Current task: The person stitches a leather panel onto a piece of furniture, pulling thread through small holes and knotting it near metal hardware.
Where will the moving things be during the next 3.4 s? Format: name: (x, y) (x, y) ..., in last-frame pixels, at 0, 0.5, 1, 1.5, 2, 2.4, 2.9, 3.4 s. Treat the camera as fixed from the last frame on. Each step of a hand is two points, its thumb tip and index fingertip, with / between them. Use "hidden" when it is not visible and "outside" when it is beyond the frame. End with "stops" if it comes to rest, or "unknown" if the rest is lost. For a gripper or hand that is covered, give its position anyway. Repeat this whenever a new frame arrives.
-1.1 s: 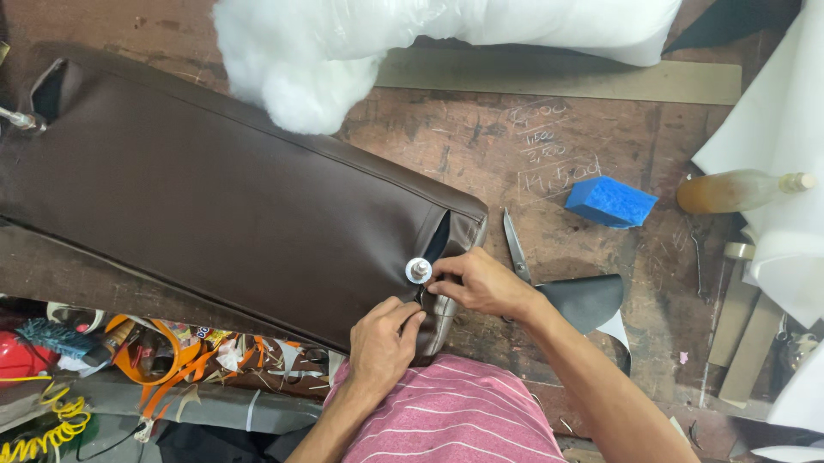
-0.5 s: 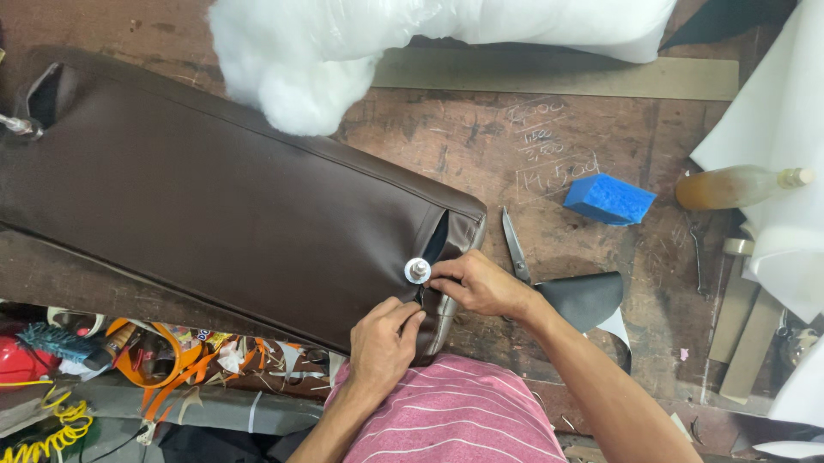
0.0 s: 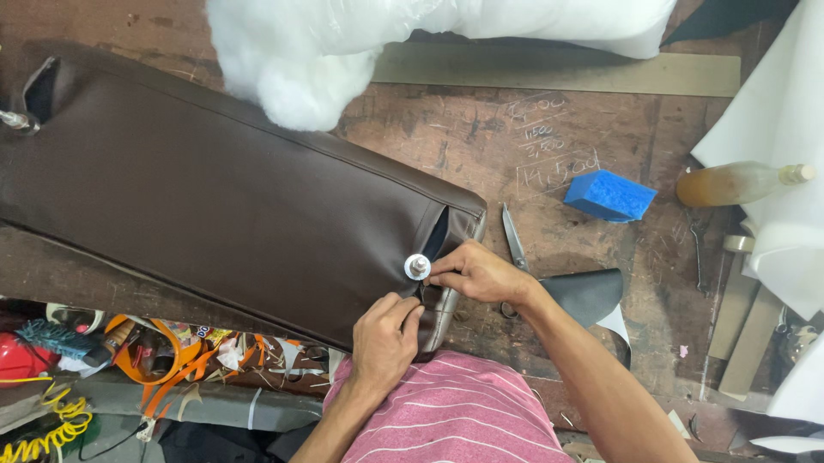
curved needle with thread: (424, 288) (423, 291) (437, 287) (427, 294) (429, 306) (436, 285) (426, 320) (464, 348)
left hand: (420, 309)/(417, 302) (421, 310)/(417, 304) (423, 297)/(428, 295) (425, 316)/(418, 311) (424, 315)/(418, 308) (431, 325)/(431, 314) (419, 328)/(422, 327) (430, 369)/(438, 342)
right hand: (436, 281)/(423, 274) (436, 288)/(427, 282) (445, 286)/(437, 275) (445, 285)/(432, 278) (438, 294)/(431, 288) (448, 285)/(443, 275) (439, 344)/(430, 321) (484, 382)/(479, 382)

